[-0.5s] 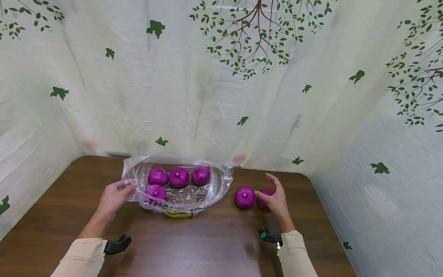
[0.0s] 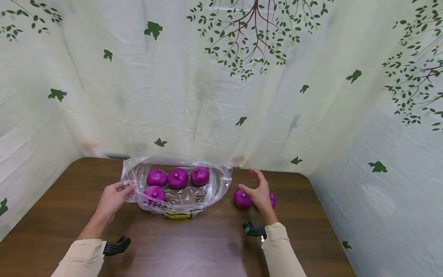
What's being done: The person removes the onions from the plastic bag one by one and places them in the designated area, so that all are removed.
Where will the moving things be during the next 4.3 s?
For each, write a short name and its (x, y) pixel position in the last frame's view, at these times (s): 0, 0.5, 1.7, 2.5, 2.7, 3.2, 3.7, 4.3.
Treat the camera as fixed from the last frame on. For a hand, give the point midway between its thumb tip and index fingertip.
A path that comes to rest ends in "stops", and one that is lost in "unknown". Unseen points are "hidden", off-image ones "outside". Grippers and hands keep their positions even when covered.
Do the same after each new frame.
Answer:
right hand: (238, 176) (224, 174) (186, 178) (171, 182) (166, 183) (160, 187) (152, 191) (151, 193)

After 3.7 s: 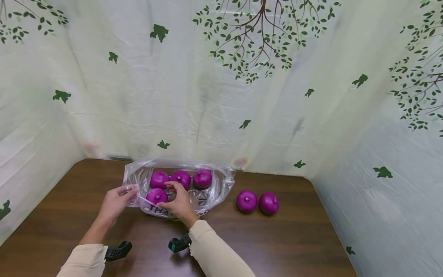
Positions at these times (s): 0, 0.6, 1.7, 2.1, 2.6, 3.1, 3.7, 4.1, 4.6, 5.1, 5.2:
purple onion: (157, 198) (157, 198) (154, 199) (155, 198) (157, 199) (160, 197) (164, 196) (169, 194) (176, 192) (187, 189) (189, 189)
right hand: (155, 194) (154, 195) (149, 198) (150, 199) (151, 199) (153, 197) (156, 194) (161, 192) (168, 189) (180, 187) (181, 187)

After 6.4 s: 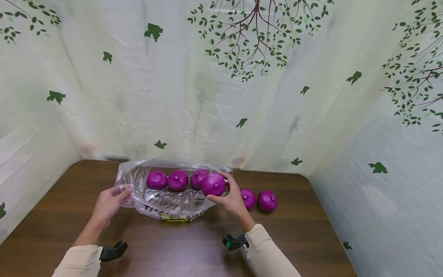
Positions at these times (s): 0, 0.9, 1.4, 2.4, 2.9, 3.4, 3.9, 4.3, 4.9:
purple onion: (213, 185) (237, 183) (253, 181) (273, 183) (281, 186) (288, 190) (292, 193) (291, 197) (289, 201)
right hand: (207, 184) (231, 182) (245, 180) (267, 181) (275, 184) (282, 189) (285, 190) (284, 194) (282, 199)

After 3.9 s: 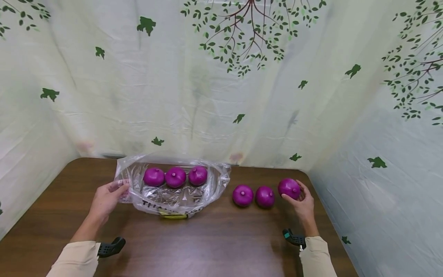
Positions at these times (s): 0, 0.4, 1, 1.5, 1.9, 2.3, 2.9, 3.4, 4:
purple onion: (289, 189) (289, 193) (287, 197) stops
right hand: (283, 187) (283, 191) (280, 195) (279, 196) (280, 196) (280, 196) (286, 193) (283, 187) (266, 181)

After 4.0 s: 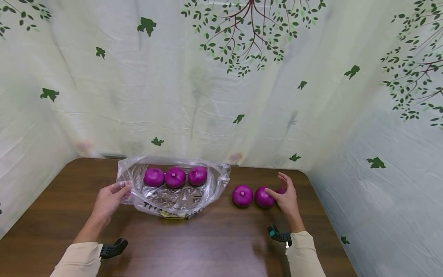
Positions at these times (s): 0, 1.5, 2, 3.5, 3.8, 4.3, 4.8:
right hand: (265, 181) (221, 180) (208, 182) (192, 177) stops

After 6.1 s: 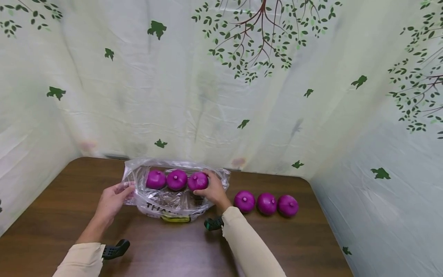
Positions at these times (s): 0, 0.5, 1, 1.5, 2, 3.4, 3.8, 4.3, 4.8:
purple onion: (198, 182) (201, 183) (203, 187) (209, 195) (217, 201) (237, 214) (242, 218) (243, 221) (243, 222)
right hand: (192, 181) (194, 182) (198, 187) (204, 193) (211, 199) (232, 214) (235, 217) (238, 220) (238, 221)

